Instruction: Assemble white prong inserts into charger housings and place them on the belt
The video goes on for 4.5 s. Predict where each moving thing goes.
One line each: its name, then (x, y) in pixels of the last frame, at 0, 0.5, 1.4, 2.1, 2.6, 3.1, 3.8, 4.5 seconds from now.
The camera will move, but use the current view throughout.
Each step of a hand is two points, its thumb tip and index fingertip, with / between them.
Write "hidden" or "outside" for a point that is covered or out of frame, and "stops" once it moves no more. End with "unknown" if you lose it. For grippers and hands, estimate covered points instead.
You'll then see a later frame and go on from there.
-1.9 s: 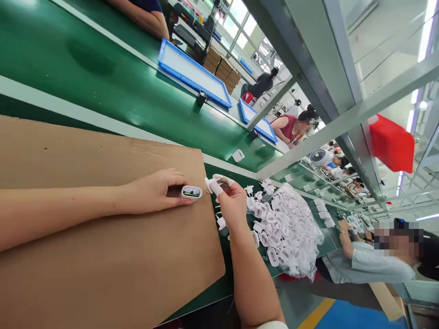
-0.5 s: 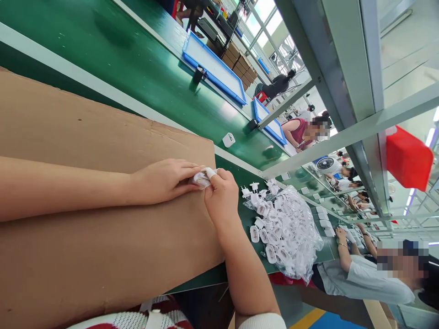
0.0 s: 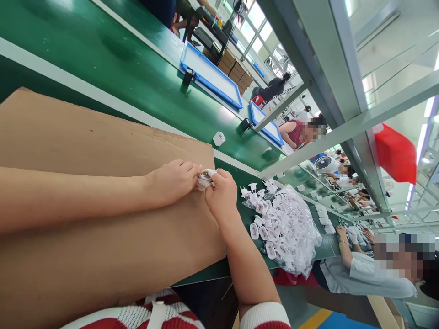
white charger housing: (201, 182) (203, 184) hidden (147, 92) (147, 92) (147, 92) (147, 92) hidden
white prong insert: (205, 178) (208, 180) hidden (148, 80) (148, 80) (148, 80) hidden hidden
white charger housing: (219, 139) (219, 139) (219, 139) (193, 118) (202, 180) stops
white prong insert: hidden hidden (249, 193) (245, 178) (223, 180) (202, 174) (201, 176) (203, 178)
right hand: (213, 186)/(205, 188) (213, 186)/(205, 178) (247, 191)/(247, 184) (239, 171)/(239, 171) (218, 178)/(224, 168) (213, 182)/(207, 174) (213, 183)/(203, 182) (214, 184)/(206, 182)

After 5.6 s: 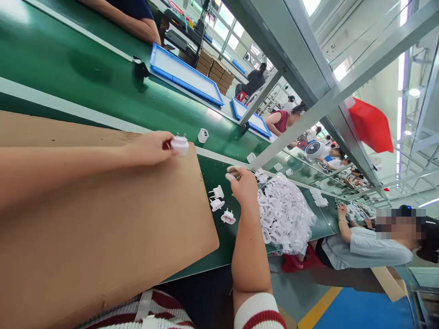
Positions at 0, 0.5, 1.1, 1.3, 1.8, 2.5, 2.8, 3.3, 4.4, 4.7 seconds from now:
white charger housing: (179, 147) (160, 130) (131, 104) (131, 104) (131, 104) (131, 104) (131, 104) hidden hidden hidden
white prong insert: (180, 140) (160, 121) (130, 94) (130, 94) (130, 94) (130, 94) hidden hidden hidden hidden
white charger housing: (203, 136) (203, 136) (188, 163) (182, 173) (174, 171) (173, 171) (168, 174) (176, 170) (119, 100) (119, 100)
white prong insert: (217, 193) (221, 176) (213, 167) (196, 170) (183, 171) (183, 171) (181, 173) (181, 168) (118, 90) (118, 90)
white charger housing: (251, 158) (251, 158) (251, 158) (251, 158) (251, 158) (251, 158) (251, 158) (251, 158) (191, 132) (185, 175)
white prong insert: hidden hidden hidden hidden hidden hidden hidden (213, 201) (216, 167) (209, 169)
left hand: (181, 153)/(175, 149) (188, 118)/(165, 94) unknown
right hand: (224, 176)/(222, 171) (215, 179)/(216, 172) (207, 166)/(212, 164) (195, 170)/(199, 167) (195, 176)/(185, 169) (199, 177)/(193, 178) (193, 175)/(188, 173) (197, 174)/(200, 165) (216, 165)/(218, 163) (211, 167)/(213, 165)

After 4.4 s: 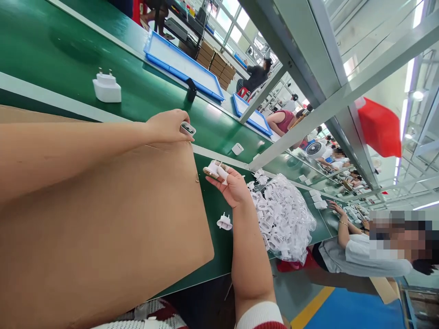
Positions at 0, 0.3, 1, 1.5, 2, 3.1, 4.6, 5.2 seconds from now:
white charger housing: (187, 129) (174, 176) (151, 167) (121, 158) (111, 153) (171, 167) (23, 56) (23, 56)
white prong insert: (213, 169) (204, 171) (178, 172) (166, 166) (162, 165) (177, 164) (74, 63) (74, 63)
white charger housing: (237, 149) (237, 149) (237, 149) (237, 149) (237, 149) (237, 149) (174, 171) (168, 170)
left hand: (193, 140)/(187, 129) (191, 183)/(177, 175) (183, 186)/(173, 185) (183, 180)/(185, 173) (182, 178)/(190, 168) (185, 171)/(179, 166) (187, 180)/(184, 179) (184, 180)/(176, 181)
right hand: (214, 166)/(216, 164) (208, 169)/(210, 167) (196, 179)/(186, 171) (191, 173)/(186, 166) (189, 168)/(199, 162) (197, 172)/(208, 156) (193, 172)/(189, 167) (194, 175)/(182, 171)

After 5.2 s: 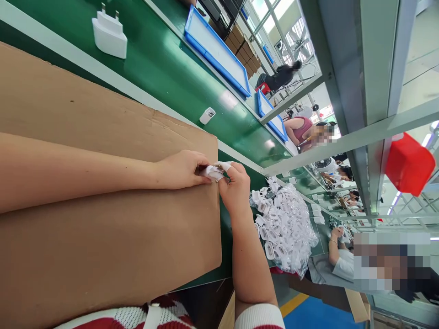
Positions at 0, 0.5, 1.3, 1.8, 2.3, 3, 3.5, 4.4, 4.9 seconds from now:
white charger housing: (209, 172) (217, 175) (209, 143) (202, 101) (180, 84) (180, 84) (180, 84) (180, 84) hidden
white prong insert: (215, 171) (222, 172) (216, 136) (211, 94) (188, 74) (188, 74) (188, 74) (188, 74) hidden
white charger housing: (207, 116) (207, 116) (207, 116) (207, 116) (178, 73) (215, 172) (213, 171) (210, 171) (217, 175)
white prong insert: hidden hidden hidden (258, 196) (281, 187) (244, 168) (228, 171) (215, 170) (223, 171)
left hand: (213, 179)/(203, 177) (215, 181)/(207, 177) (209, 143)/(201, 138) (207, 109)/(190, 93) (179, 77)/(169, 64) (216, 179)/(211, 176) (216, 180)/(212, 177) (215, 180)/(206, 178) (218, 179)/(210, 174)
right hand: (221, 174)/(210, 168) (220, 174)/(213, 171) (258, 179)/(260, 170) (260, 192)/(263, 186) (268, 173)/(275, 171) (236, 168)/(236, 162) (223, 174)/(228, 166) (223, 176)/(213, 172) (225, 172)/(229, 159)

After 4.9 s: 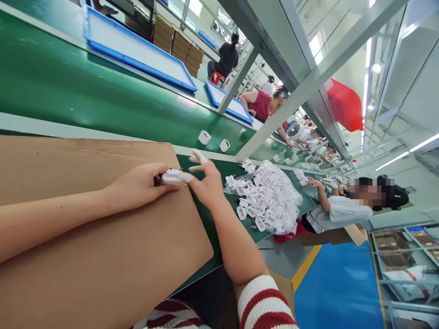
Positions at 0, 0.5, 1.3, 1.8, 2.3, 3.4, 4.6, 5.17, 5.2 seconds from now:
white charger housing: (171, 179) (129, 117) (72, 103) (72, 103) (72, 103) hidden hidden hidden hidden
white prong insert: (174, 174) (128, 109) (67, 90) (67, 90) (67, 90) hidden hidden hidden hidden
white charger housing: (204, 138) (204, 138) (186, 157) (168, 180) (167, 180) (115, 107) outside stops
white prong insert: hidden (228, 171) (214, 167) (171, 177) (171, 175) (111, 97) outside stops
white charger housing: (224, 145) (224, 145) (224, 145) (224, 145) (224, 145) (224, 145) (170, 178) stops
white prong insert: hidden hidden hidden hidden hidden (222, 169) (186, 168) (185, 172) (183, 172)
left hand: (178, 183)/(172, 181) (142, 123)/(118, 107) (193, 163)/(188, 157) (181, 186)/(170, 188) (180, 187)/(167, 188) (126, 113)/(92, 90) (178, 186)/(187, 174) (175, 193)/(177, 180) (177, 191)/(174, 182)
right hand: (186, 173)/(186, 160) (227, 174)/(227, 170) (210, 164)/(209, 162) (190, 181)/(174, 175) (193, 181)/(183, 185) (220, 166)/(219, 165) (189, 167)/(188, 160) (187, 171)/(187, 165) (186, 171)/(186, 165)

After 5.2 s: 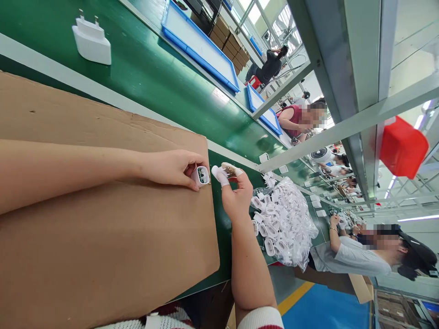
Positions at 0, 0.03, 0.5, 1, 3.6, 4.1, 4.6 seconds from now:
white charger housing: (202, 175) (202, 176) (205, 181) (204, 179) (213, 157) (158, 64) (158, 64)
white prong insert: (217, 172) (216, 172) (209, 177) (208, 177) (205, 147) (153, 74) (153, 74)
white prong insert: hidden hidden hidden hidden (232, 149) (221, 146) hidden
white prong insert: hidden hidden hidden hidden (264, 132) (264, 132) (248, 124)
left hand: (204, 191)/(205, 176) (205, 189)/(203, 177) (205, 189)/(198, 179) (204, 190)/(199, 180) (209, 160)/(200, 152) (160, 88)/(124, 50) (199, 128)/(195, 109)
right hand: (220, 172)/(221, 165) (219, 172)/(220, 165) (216, 180)/(206, 170) (217, 182)/(206, 172) (288, 191)/(290, 179) (219, 148)/(217, 140) (250, 127)/(253, 127)

